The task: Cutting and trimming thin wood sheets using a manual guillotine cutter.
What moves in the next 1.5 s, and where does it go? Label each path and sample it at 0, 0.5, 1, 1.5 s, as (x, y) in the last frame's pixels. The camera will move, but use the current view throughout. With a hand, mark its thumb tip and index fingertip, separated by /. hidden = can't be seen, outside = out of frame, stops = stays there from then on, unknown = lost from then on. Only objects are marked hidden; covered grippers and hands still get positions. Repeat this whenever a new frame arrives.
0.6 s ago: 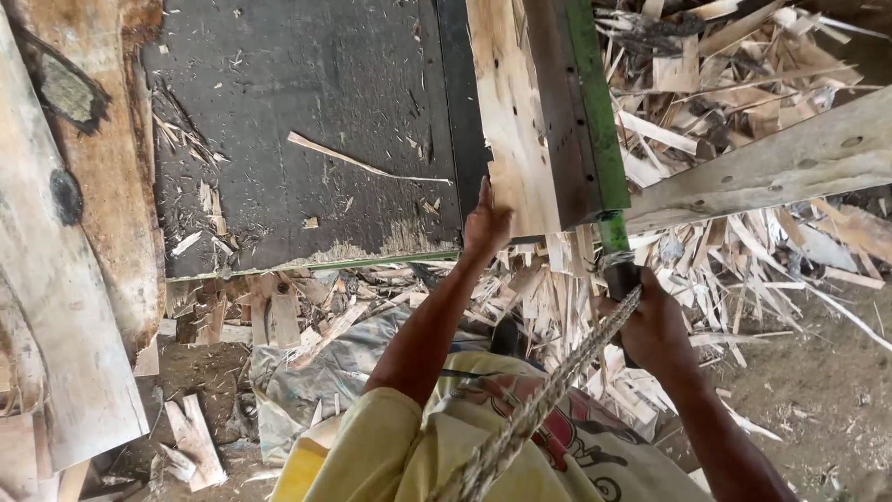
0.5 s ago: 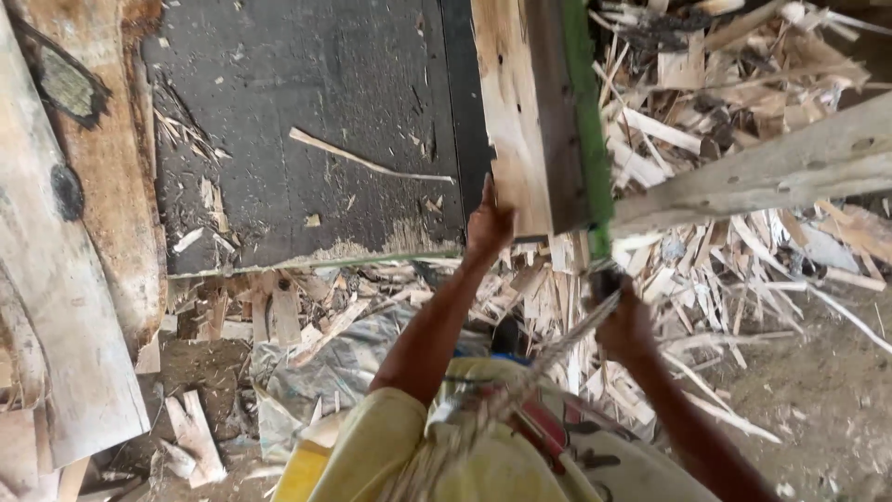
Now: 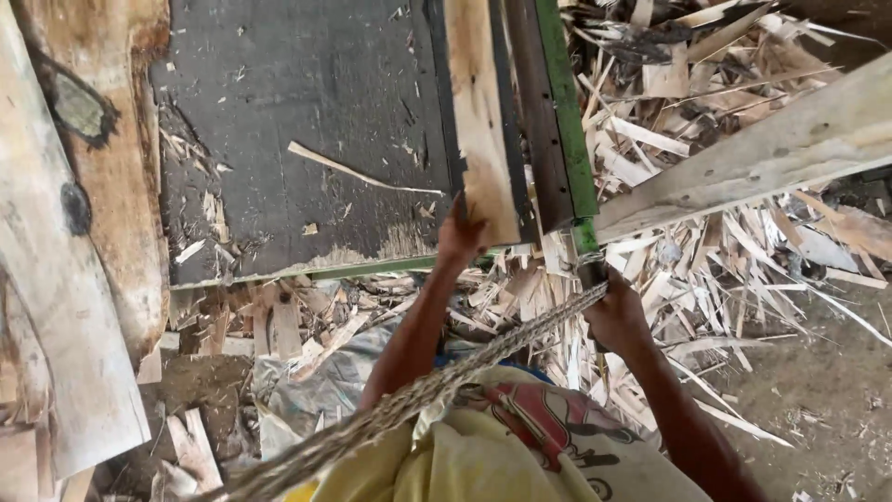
narrow pale wood veneer strip: (481, 123) (469, 114) (423, 95) (437, 154)
green guillotine blade arm with black handle: (564, 132) (562, 113) stops
left hand: (487, 226)/(464, 199) (464, 284)/(463, 276) (471, 187)/(456, 183) (445, 196)/(453, 197)
right hand: (580, 301)/(591, 275) (542, 304)/(524, 315) (492, 308)/(491, 269) (489, 298)/(489, 273)

